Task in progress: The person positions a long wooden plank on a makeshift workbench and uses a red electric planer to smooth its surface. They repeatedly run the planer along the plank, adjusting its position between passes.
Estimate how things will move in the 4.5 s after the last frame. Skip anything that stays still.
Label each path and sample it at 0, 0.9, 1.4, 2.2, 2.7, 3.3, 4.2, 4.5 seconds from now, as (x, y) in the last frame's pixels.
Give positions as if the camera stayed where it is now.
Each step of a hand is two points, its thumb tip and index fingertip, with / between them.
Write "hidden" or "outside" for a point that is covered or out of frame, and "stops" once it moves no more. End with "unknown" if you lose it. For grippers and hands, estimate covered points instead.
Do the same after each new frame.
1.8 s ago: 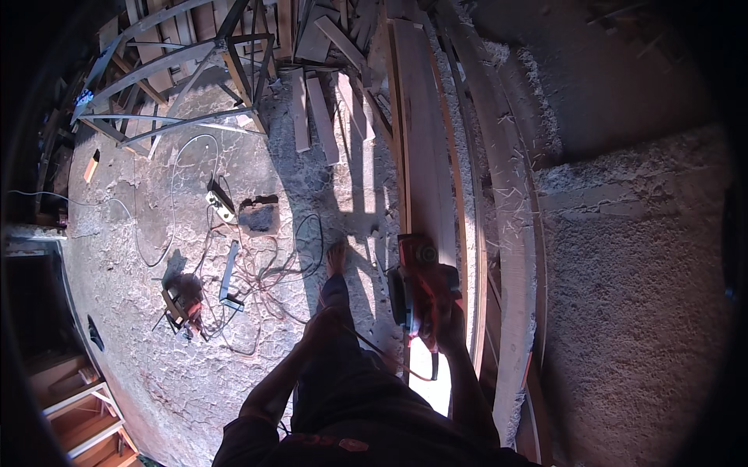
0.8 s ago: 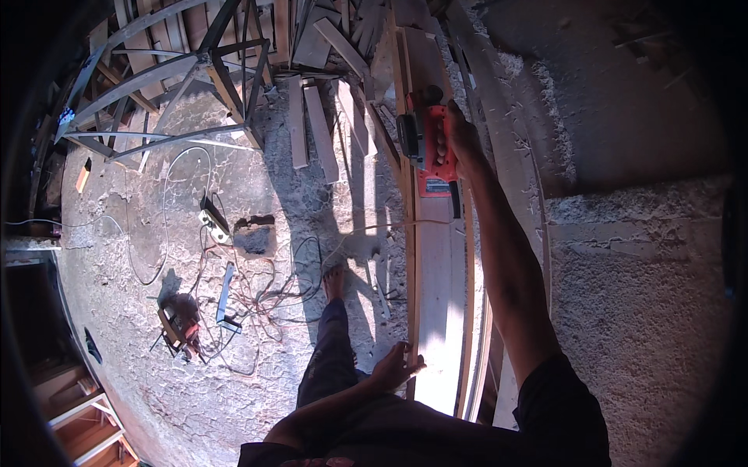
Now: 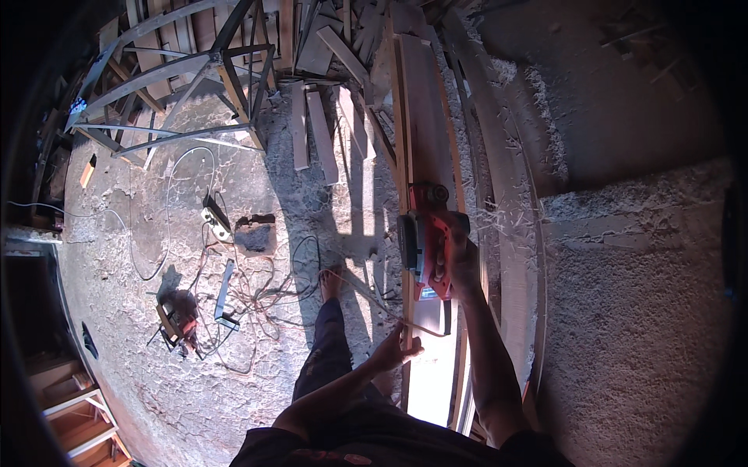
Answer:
red electric planer: (431, 243) (443, 319) (433, 286) (431, 233) (428, 303) (415, 98) (425, 353) (425, 196)
long wooden plank: (427, 175) (431, 225) (430, 196) (433, 175) (430, 191) (421, 156) (431, 222) (425, 176)
orange planer power cord: (400, 319) (410, 382) (418, 358) (407, 303) (408, 369) (394, 172) (403, 407) (400, 278)
left hand: (422, 357)/(406, 321) (409, 387)/(410, 382) (408, 361)/(403, 327) (414, 379)/(404, 346) (412, 382)/(409, 349) (422, 348)/(400, 309) (408, 404)/(409, 367) (424, 334)/(399, 295)
right hand: (456, 226)/(438, 242) (462, 323)/(445, 332) (456, 291)/(441, 300) (454, 216)/(437, 235) (447, 306)/(432, 315) (431, 63)/(424, 85) (447, 363)/(432, 367) (451, 166)/(436, 188)

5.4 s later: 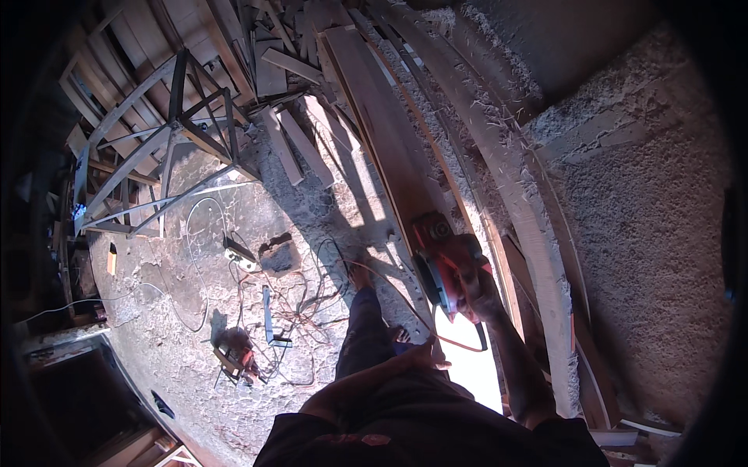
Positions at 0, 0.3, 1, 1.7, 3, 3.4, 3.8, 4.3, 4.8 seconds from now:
red electric planer: (448, 266) (462, 328) (370, 79) (480, 319) (493, 407) (494, 397) (493, 389) (503, 391) (452, 312)
long wooden plank: (403, 169) (414, 184) (387, 117) (429, 184) (303, 130) (430, 102) (446, 94) (394, 169) (409, 162)
orange planer power cord: (436, 336) (447, 378) (377, 161) (451, 383) hidden hidden hidden hidden (458, 399)
left hand: (445, 365)/(437, 328) (437, 372)/(445, 337) (426, 266)/(393, 229) (397, 311)/(387, 304) (435, 451)/(486, 394) (521, 365)/(557, 343) (537, 367)/(573, 338) (437, 313)/(424, 300) (446, 382)/(445, 373)
right hand: (463, 265)/(457, 281) (470, 348)/(466, 337) (364, 43)/(361, 65) (491, 342)/(476, 331) (494, 422)/(489, 410) (504, 409)/(505, 396) (505, 399)/(513, 384) (511, 403)/(512, 386) (462, 309)/(456, 326)

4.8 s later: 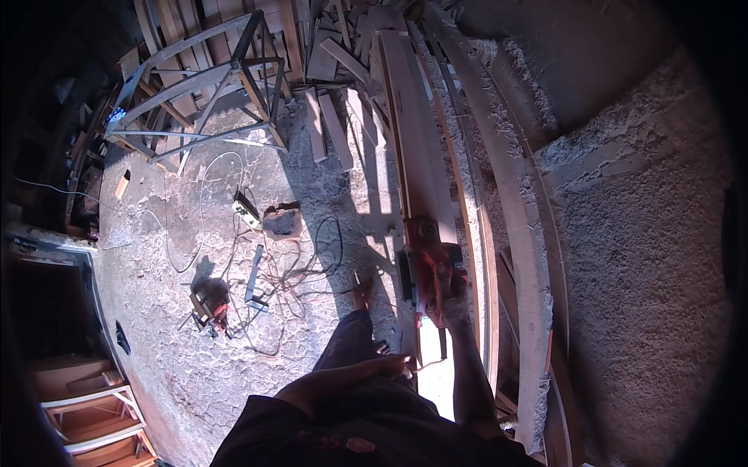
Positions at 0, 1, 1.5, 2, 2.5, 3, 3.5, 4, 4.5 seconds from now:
red electric planer: (431, 270) (410, 143) (412, 159) (428, 246) (391, 68) (408, 131) (434, 301) (406, 120) (406, 80)
orange planer power cord: (421, 367) (417, 278) (397, 266) (406, 340) (392, 178) (395, 239) (393, 237) (391, 235) (388, 178)
left hand: (411, 372)/(411, 365) (399, 323)/(399, 323) (345, 272)/(342, 275) (356, 302)/(356, 301) (363, 219)/(359, 227) (333, 243)/(331, 247) (366, 320)/(365, 318) (361, 254)/(358, 256) (343, 218)/(340, 222)
right hand: (442, 265)/(432, 288) (418, 119)/(413, 141) (425, 135)/(420, 158) (440, 252)/(431, 268) (399, 45)/(398, 61) (423, 109)/(418, 133) (443, 308)/(435, 318) (415, 95)/(410, 118) (410, 54)/(406, 72)

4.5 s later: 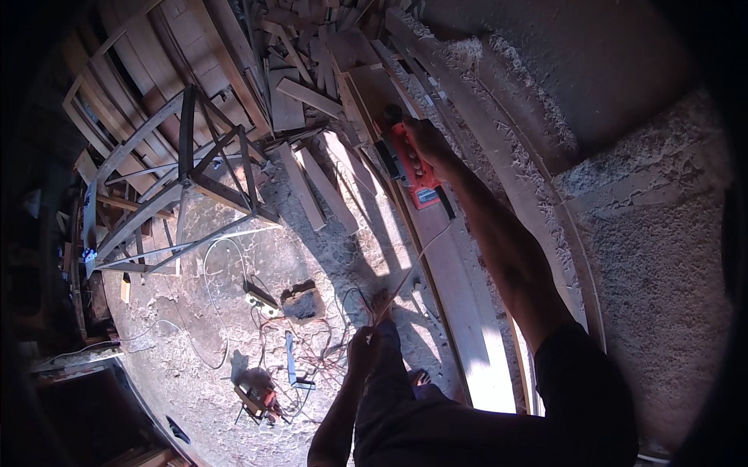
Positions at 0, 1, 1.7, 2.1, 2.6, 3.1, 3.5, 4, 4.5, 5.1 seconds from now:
red electric planer: (409, 158) (488, 366) (401, 145) (402, 155) (484, 389) (464, 330) (413, 192) (364, 94) (453, 252) (523, 440)
long wooden plank: (430, 219) (430, 219) (430, 219) (430, 219) (430, 219) (430, 219) (430, 219) (430, 219) (430, 219) (443, 256)
orange planer power cord: (411, 269) (456, 413) (411, 261) (401, 271) (427, 331) (448, 382) (432, 296) (389, 213) (426, 344) hidden
left hand: (377, 332)/(374, 332) (412, 394)/(411, 390) (396, 319)/(393, 322) (370, 322)/(368, 323) (415, 392)/(416, 389) (403, 375)/(401, 375) (404, 336)/(400, 337) (381, 288)/(379, 290) (390, 360)/(388, 353) (500, 383)/(488, 370)
right hand: (406, 118)/(406, 144) (495, 375)/(488, 359) (395, 107)/(390, 127) (401, 116)/(402, 142) (490, 405)/(485, 395) (479, 324)/(470, 338) (418, 156)/(417, 180) (362, 56)/(367, 78) (474, 273)/(461, 282) (532, 446)/(527, 438)

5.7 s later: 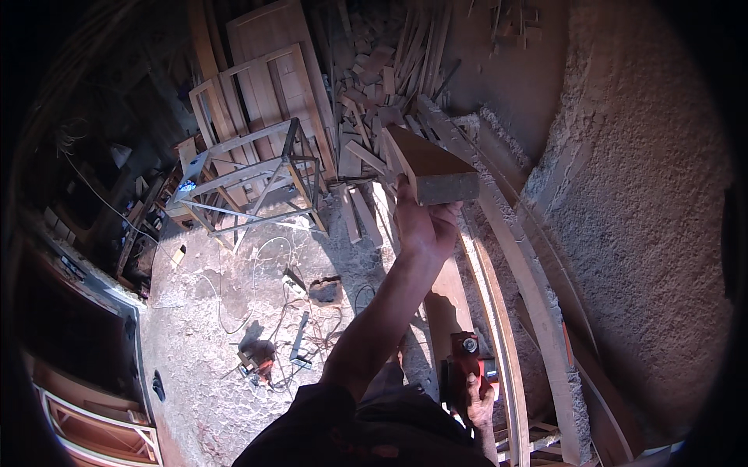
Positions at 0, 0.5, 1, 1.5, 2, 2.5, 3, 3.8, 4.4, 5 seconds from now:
red electric planer: (467, 376) (471, 375) (469, 376) (469, 380) (489, 382) (449, 338) (443, 337) (421, 215) (453, 342) (412, 191)
long wooden plank: (425, 161) (411, 167) (405, 164) (437, 158) (425, 233) stops
orange planer power cord: hidden hidden hidden hidden hidden hidden (457, 428) (432, 319) (427, 303) (421, 286)
left hand: (407, 179)/(425, 165) (400, 176)/(413, 163) (403, 171)/(418, 158) (415, 175)/(428, 160) (435, 296)/(435, 295) (425, 342)/(428, 346) (442, 417)/(449, 405) (421, 363)/(419, 368) (401, 373)/(402, 371) (394, 313)/(393, 318)
right hand: (471, 385)/(474, 383) (466, 381)/(468, 385) (463, 377)/(466, 381) (474, 377)/(475, 375) (499, 394)/(503, 385) (455, 339)/(453, 346) (449, 337)/(447, 351) (421, 192)/(423, 212) (458, 352)/(455, 362) (416, 170)/(416, 185)

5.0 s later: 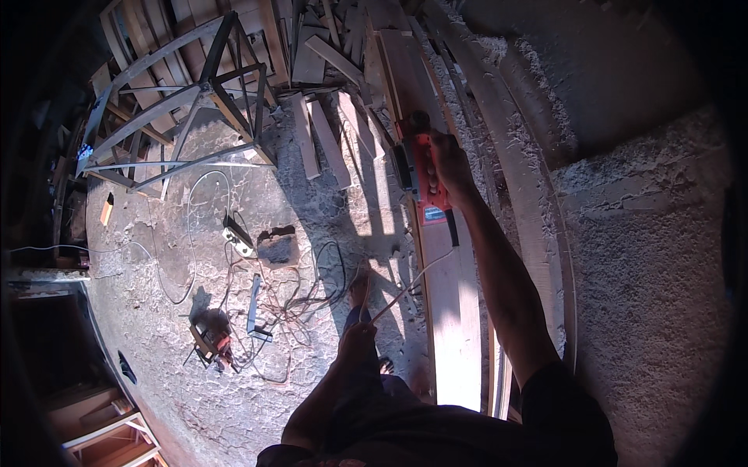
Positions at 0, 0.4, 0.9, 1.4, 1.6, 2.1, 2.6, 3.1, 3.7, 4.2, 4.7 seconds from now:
red electric planer: (423, 168) (447, 238) (461, 409) (452, 292) (452, 324) (451, 381) (438, 202) (404, 81) (400, 57) (460, 325) (458, 358)
long wooden plank: (428, 187) (428, 187) (428, 187) (428, 187) (428, 187) (428, 187) (428, 187) (428, 171) (418, 148) (431, 192) (431, 192)
orange planer power cord: (407, 288) (412, 320) (437, 449) (407, 346) (407, 368) (411, 340) (417, 294) (396, 157) (390, 119) (443, 378) (419, 392)
left hand: (373, 328)/(370, 329) (350, 331)/(348, 330) (382, 399)/(383, 394) (357, 353)/(354, 350) (360, 354)/(357, 351) (380, 382)/(379, 374) (418, 330)/(407, 301) (441, 280)/(415, 250) (437, 285)/(414, 256) (407, 353)/(406, 319) (406, 354)/(398, 315)
right hand: (437, 134)/(431, 158) (459, 205)/(448, 224) (467, 427)/(461, 417) (469, 273)/(451, 283) (466, 314)/(451, 321) (458, 396)/(451, 386) (449, 179)/(439, 206) (412, 52)/(410, 74) (407, 27)/(406, 48) (474, 345)/(463, 339) (461, 378)/(458, 370)

